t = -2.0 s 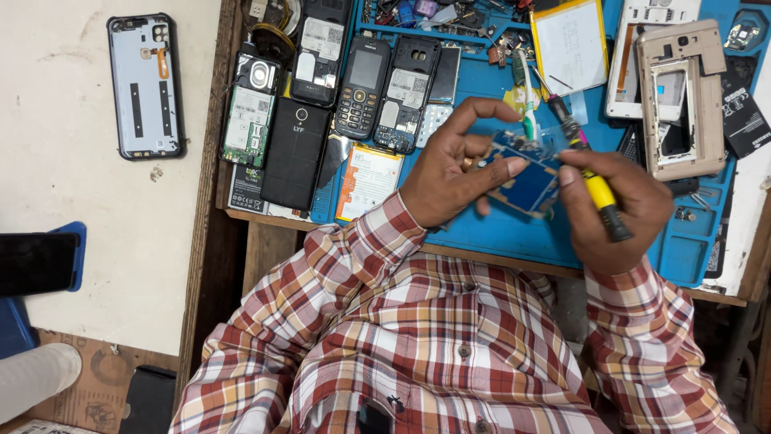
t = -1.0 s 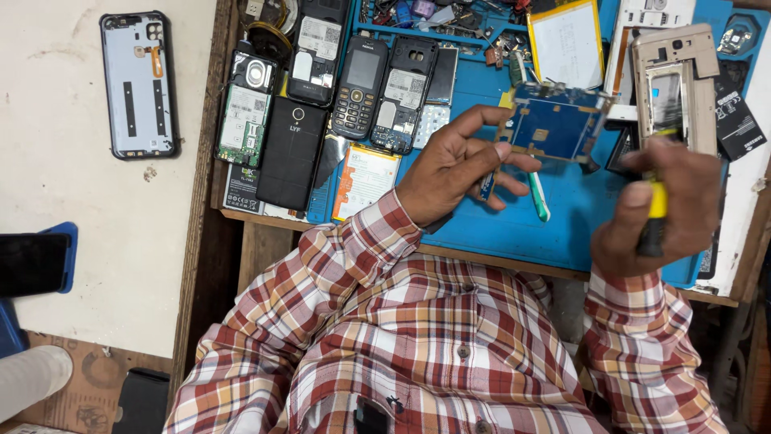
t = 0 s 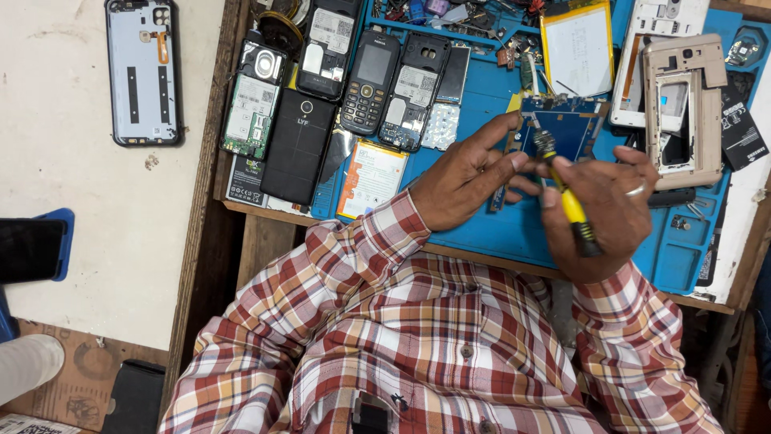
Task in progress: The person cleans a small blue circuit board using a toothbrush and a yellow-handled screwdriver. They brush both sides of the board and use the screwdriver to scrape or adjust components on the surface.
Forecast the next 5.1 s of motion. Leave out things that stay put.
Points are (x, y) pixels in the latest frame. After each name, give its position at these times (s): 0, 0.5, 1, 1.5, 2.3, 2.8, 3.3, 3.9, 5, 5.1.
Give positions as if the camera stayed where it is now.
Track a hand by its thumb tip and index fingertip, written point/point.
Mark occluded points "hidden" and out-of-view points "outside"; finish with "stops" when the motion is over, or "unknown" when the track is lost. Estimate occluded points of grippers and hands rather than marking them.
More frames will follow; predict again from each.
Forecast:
small blue circuit board: (559, 130) (559, 125) (560, 123) (548, 104) (555, 121) (554, 118) (553, 109) (573, 126) stops
yellow-handled screwdriver: (564, 193) (549, 194) (554, 196) (613, 182) (565, 194) (564, 200) (576, 205) (576, 193) (557, 194) (573, 197)
left hand: (519, 160)/(531, 112) (518, 159)/(526, 105) (517, 154)/(521, 101) (504, 133)/(526, 105) (506, 151)/(525, 104) (505, 150)/(525, 101) (492, 123)/(515, 96) (516, 152)/(535, 118) (522, 161)/(528, 105) (522, 162)/(532, 107)
right hand: (552, 185)/(558, 162) (545, 189)/(549, 163) (546, 188)/(554, 161) (595, 178)/(605, 152) (548, 191)/(552, 168) (553, 192)/(556, 174) (563, 198)/(563, 180) (567, 186)/(573, 161) (551, 188)/(555, 166) (561, 187)/(566, 165)

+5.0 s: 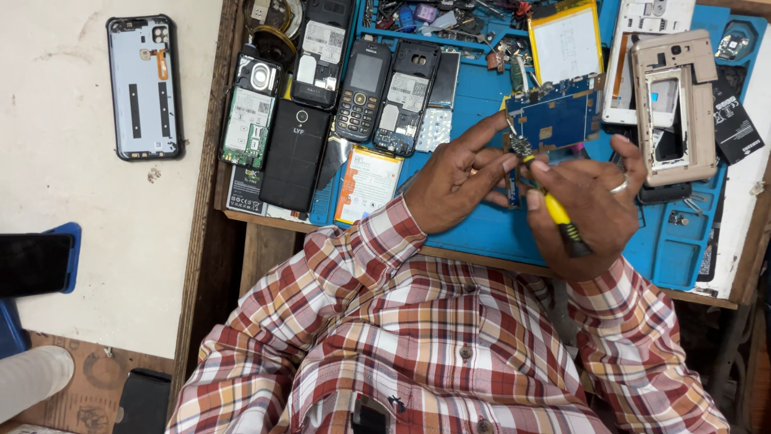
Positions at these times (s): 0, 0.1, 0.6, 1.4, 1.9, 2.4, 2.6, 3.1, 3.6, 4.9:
small blue circuit board: (553, 118) (556, 121) (555, 120) (561, 125) (561, 126) (560, 135) (557, 128) (536, 137) (536, 142) (535, 153)
yellow-handled screwdriver: (546, 193) (561, 195) (567, 188) (573, 184) (572, 185) (622, 166) (594, 179) (562, 193) (553, 198) (631, 183)
left hand: (510, 162)/(516, 108) (510, 163)/(519, 110) (509, 161)/(518, 108) (509, 163)/(523, 115) (510, 165)/(524, 121) (512, 169)/(530, 127) (509, 165)/(525, 124) (502, 142)/(515, 100) (506, 146)/(517, 95) (510, 150)/(521, 112)
right hand: (540, 188)/(542, 166) (549, 186)/(553, 164) (559, 182)/(566, 157) (560, 183)/(566, 160) (559, 183)/(566, 160) (622, 167)/(613, 143) (589, 178)/(593, 149) (549, 190)/(553, 167) (540, 192)/(540, 177) (618, 175)/(618, 155)

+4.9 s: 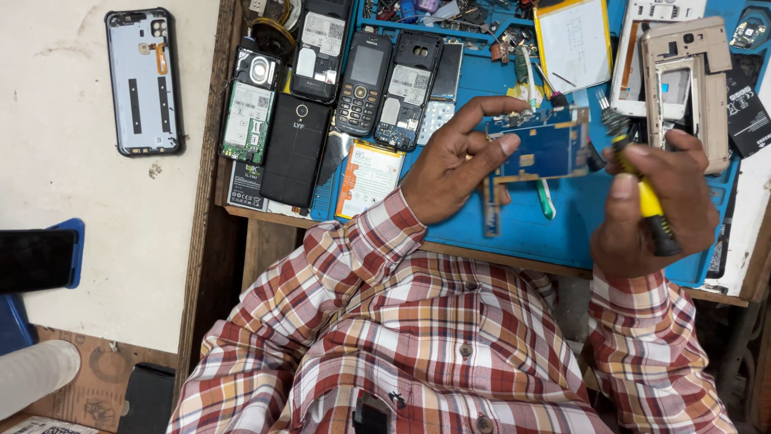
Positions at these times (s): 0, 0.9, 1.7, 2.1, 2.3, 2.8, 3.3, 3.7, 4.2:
small blue circuit board: (538, 148) (533, 159) (529, 160) (522, 162) (520, 163) (517, 161) (553, 157) (558, 163) (560, 162)
yellow-handled screwdriver: (638, 178) (595, 170) (570, 202) (551, 201) (556, 200) (556, 199) (611, 171) (610, 166) (615, 165)
left hand: (512, 145)/(524, 106) (508, 140)/(519, 117) (536, 242)/(527, 102) (538, 235)/(531, 116) (540, 225)/(527, 116) (541, 222)/(523, 113) (513, 158)/(514, 125) (511, 163)/(519, 150) (508, 165)/(522, 157)
right hand: (624, 170)/(625, 150) (573, 162)/(576, 165) (538, 205)/(557, 194) (523, 217)/(541, 201) (523, 212)/(542, 193) (520, 211)/(541, 188) (591, 170)/(599, 158) (605, 178)/(595, 166) (605, 178)/(599, 170)

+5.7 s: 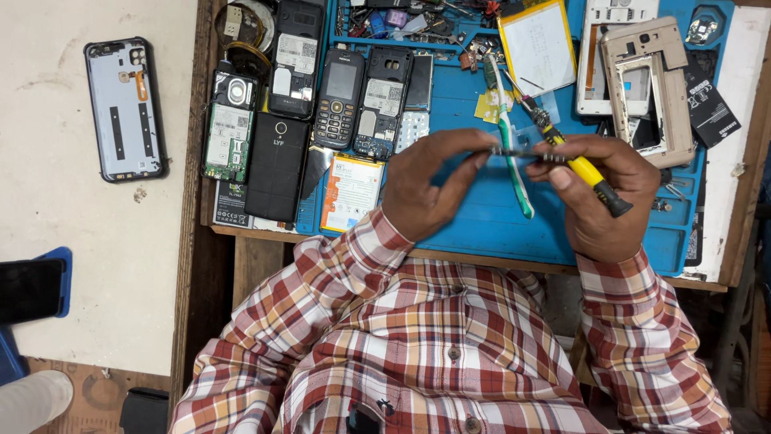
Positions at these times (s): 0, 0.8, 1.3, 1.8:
small blue circuit board: (529, 156) (508, 162) stops
left hand: (480, 159)/(482, 136) (481, 156)/(483, 110) (481, 158)/(485, 112) (483, 161)/(489, 117)

